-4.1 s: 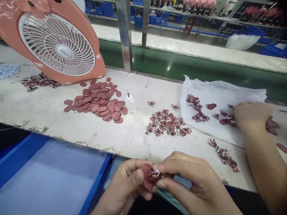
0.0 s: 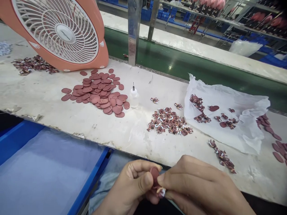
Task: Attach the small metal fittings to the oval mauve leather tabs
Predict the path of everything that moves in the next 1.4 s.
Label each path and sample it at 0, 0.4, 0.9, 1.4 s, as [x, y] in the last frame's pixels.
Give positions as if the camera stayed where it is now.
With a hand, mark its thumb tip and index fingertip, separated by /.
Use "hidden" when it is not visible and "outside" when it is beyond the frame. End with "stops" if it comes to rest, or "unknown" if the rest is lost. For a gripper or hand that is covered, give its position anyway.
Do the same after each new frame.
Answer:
small brown and silver fitting: [161, 192] [161, 191] [161, 193] [155, 181]
left hand: [155, 174]/[160, 173] [154, 171]/[158, 179] [154, 173]/[157, 183] [146, 166]/[153, 173]
right hand: [168, 190]/[158, 183] [168, 188]/[161, 190] [169, 191]/[162, 196] [169, 201]/[164, 174]

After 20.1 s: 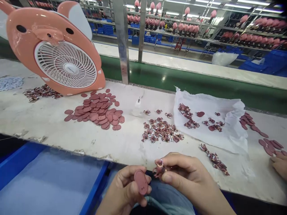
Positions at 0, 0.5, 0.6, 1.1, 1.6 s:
oval mauve leather tab: [141, 182] [140, 195] [140, 196] [141, 195] [142, 191]
small brown and silver fitting: [159, 169] [150, 189] [148, 190] [148, 196] [146, 193]
left hand: [140, 181]/[144, 171] [138, 192]/[145, 188] [137, 194]/[145, 189] [139, 192]/[147, 187] [138, 188]/[146, 186]
right hand: [162, 177]/[158, 167] [152, 204]/[144, 185] [152, 204]/[143, 187] [153, 201]/[139, 192] [153, 196]/[146, 197]

